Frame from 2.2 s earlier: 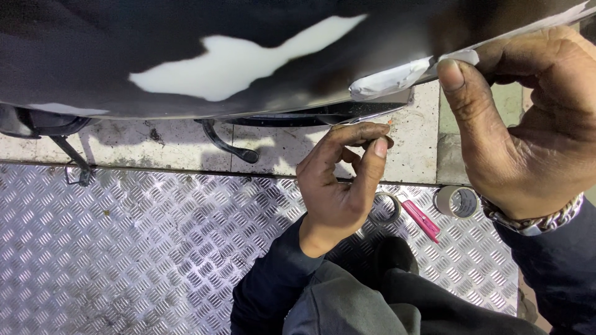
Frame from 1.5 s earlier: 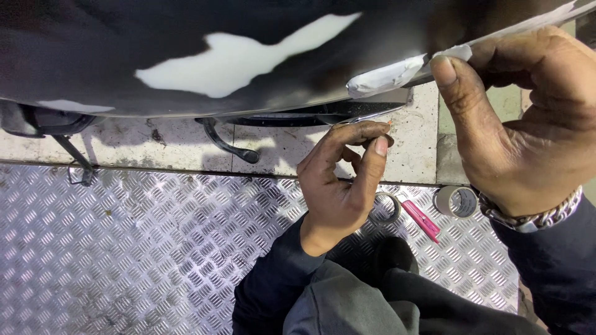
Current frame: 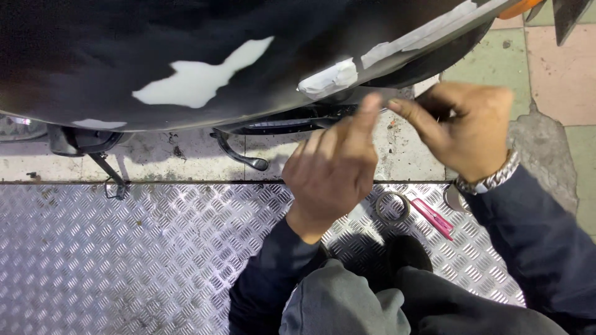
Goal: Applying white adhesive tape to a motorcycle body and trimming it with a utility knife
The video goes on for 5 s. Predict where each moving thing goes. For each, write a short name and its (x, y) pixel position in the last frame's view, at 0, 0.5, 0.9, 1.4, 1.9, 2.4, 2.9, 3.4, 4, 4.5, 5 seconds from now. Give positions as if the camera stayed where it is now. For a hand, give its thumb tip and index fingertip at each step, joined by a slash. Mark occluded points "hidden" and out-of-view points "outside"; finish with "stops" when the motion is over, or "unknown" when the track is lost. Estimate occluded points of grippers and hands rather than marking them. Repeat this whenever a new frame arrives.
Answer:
wide roll of white tape: (455, 198) (455, 198) (455, 198) (455, 198) (455, 198) (472, 224) outside outside outside outside outside
pink utility knife: (432, 218) (416, 209) (410, 206) (409, 214) (405, 210) (405, 210) (405, 210) (405, 210) hidden hidden hidden
left hand: (363, 123)/(360, 97) (355, 127)/(369, 88) (383, 137)/(396, 96) (369, 112)/(347, 80) (343, 172)/(342, 155) (438, 225)/(493, 180) outside outside unknown
right hand: (391, 102)/(424, 117) (409, 204)/(419, 199) (403, 231)/(415, 208) (407, 239)/(418, 215) (437, 223)/(453, 203) (496, 230)/(482, 219) outside outside outside outside outside

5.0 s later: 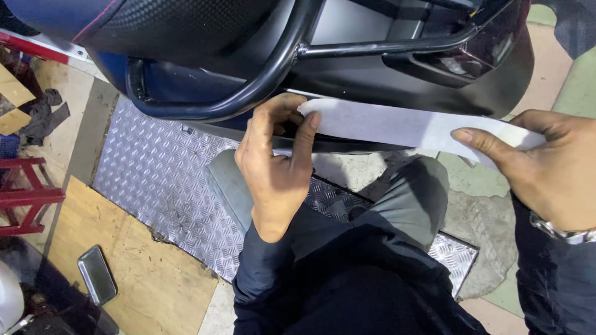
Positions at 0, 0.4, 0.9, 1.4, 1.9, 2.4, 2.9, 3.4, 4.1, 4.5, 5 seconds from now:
wide roll of white tape: (515, 142) (491, 129) (487, 130) (506, 138) (511, 133) (506, 131) (517, 126) (515, 121) (499, 118) (501, 117) (519, 117)
long strip of white tape: (386, 124) (377, 117) (375, 119) (384, 127) (397, 112) (395, 112) (401, 111) (402, 107) (391, 107) (392, 117) (405, 113)
left hand: (317, 115)/(296, 99) (313, 116)/(295, 97) (313, 116)/(297, 99) (318, 112)/(300, 98) (331, 95)/(283, 67) (329, 96)/(279, 76) (334, 97)/(279, 76) (334, 95)/(284, 78) (336, 94)/(300, 88) (386, 128)/(385, 100) (398, 112)/(378, 86)
right hand: (465, 132)/(496, 142) (452, 117)/(510, 106) (444, 120)/(500, 108) (463, 137)/(512, 124) (474, 116)/(493, 115) (466, 115)/(494, 117) (477, 110)/(496, 110) (475, 104)/(499, 109) (462, 100)/(494, 106) (460, 102)/(492, 107) (475, 102)/(505, 105)

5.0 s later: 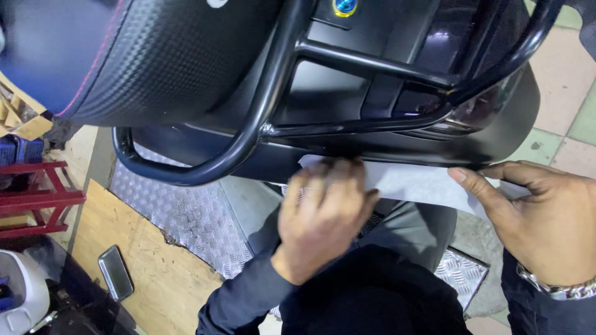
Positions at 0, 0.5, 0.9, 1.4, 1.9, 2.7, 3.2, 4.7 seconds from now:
wide roll of white tape: (508, 191) (513, 183) (513, 188) (514, 184) (497, 183) (500, 184) (502, 177) (522, 181)
long strip of white tape: (386, 181) (391, 169) (390, 172) (392, 161) (388, 168) (381, 172) (374, 159) (398, 155)
left hand: (376, 188)/(357, 159) (319, 176)/(306, 156) (329, 176)/(322, 157) (331, 164)/(308, 153) (380, 154)/(301, 140) (398, 184)/(415, 157) (385, 168)/(421, 152) (346, 164)/(356, 149)
right hand: (462, 172)/(493, 178) (469, 166)/(492, 170) (470, 170)/(496, 174) (475, 161)/(503, 168) (463, 162)/(493, 164) (463, 164)/(490, 167) (454, 161)/(490, 158) (470, 171)/(499, 168)

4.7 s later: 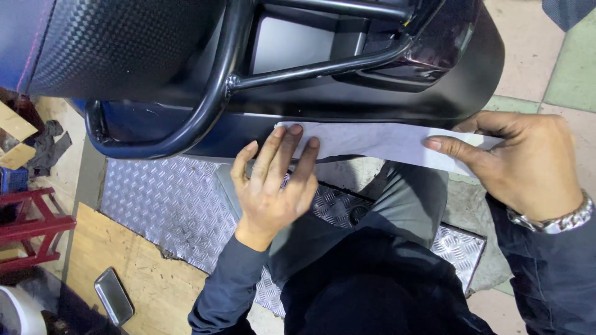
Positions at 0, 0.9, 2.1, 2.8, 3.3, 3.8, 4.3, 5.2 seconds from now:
wide roll of white tape: (484, 146) (484, 141) (518, 202) hidden hidden hidden hidden (468, 274)
long strip of white tape: (363, 140) (371, 124) (373, 114) (358, 133) (337, 133) (325, 138) (326, 148) (343, 146)
left hand: (311, 156)/(316, 139) (411, 103)/(360, 63) (413, 104)/(360, 55) (318, 176)/(308, 172) (311, 185)/(306, 183) (308, 187)/(301, 184) (315, 164)/(316, 141) (324, 162)/(323, 153)
right hand: (434, 145)/(462, 137) (435, 124)/(453, 128) (489, 184)/(504, 172) (454, 180)/(462, 174) (384, 151)/(367, 153) (372, 149)/(368, 151) (375, 155)/(374, 159) (392, 153)/(391, 158)

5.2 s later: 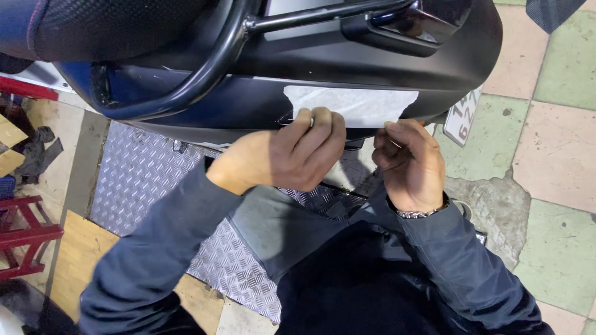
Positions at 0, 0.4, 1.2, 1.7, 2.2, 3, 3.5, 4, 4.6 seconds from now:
long strip of white tape: (350, 106) (350, 100) (360, 108) (369, 119) (368, 114) (385, 117) (386, 122) (355, 122) (355, 122)
left hand: (329, 126)/(329, 116) (334, 121)/(336, 112) (336, 106)/(335, 105) (328, 152)/(375, 92) (311, 153)/(384, 116) (336, 179)/(398, 130) (354, 165)/(403, 113) (323, 141)/(344, 94) (263, 113)/(264, 86)
right hand: (397, 128)/(396, 132) (396, 127)/(394, 128) (402, 126)/(398, 123) (393, 139)/(389, 136) (404, 140)/(403, 143) (402, 147)/(401, 144) (394, 147)/(390, 143) (392, 119)/(436, 70) (329, 131)/(398, 29)

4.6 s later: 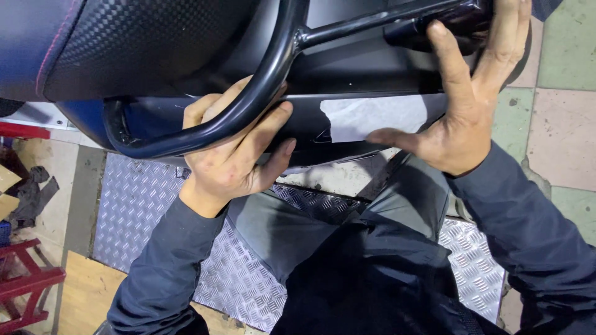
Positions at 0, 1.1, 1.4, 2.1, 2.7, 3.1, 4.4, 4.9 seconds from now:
pink utility knife: hidden hidden hidden hidden (414, 263) (412, 223) (422, 133) (455, 224)
left hand: (290, 131)/(292, 104) (417, 135)/(343, 94) (341, 173)/(244, 156) (279, 185)/(224, 170) (311, 206)/(318, 199) (325, 225)/(328, 220) (414, 173)/(418, 156) (437, 237)/(448, 217)
right hand: (353, 140)/(424, 30) (412, 151)/(488, 90) (357, 194)/(387, 149) (294, 202)/(304, 156) (482, 175)/(511, 151) (420, 246)/(426, 227) (450, 210)/(452, 204) (454, 214)/(468, 198)

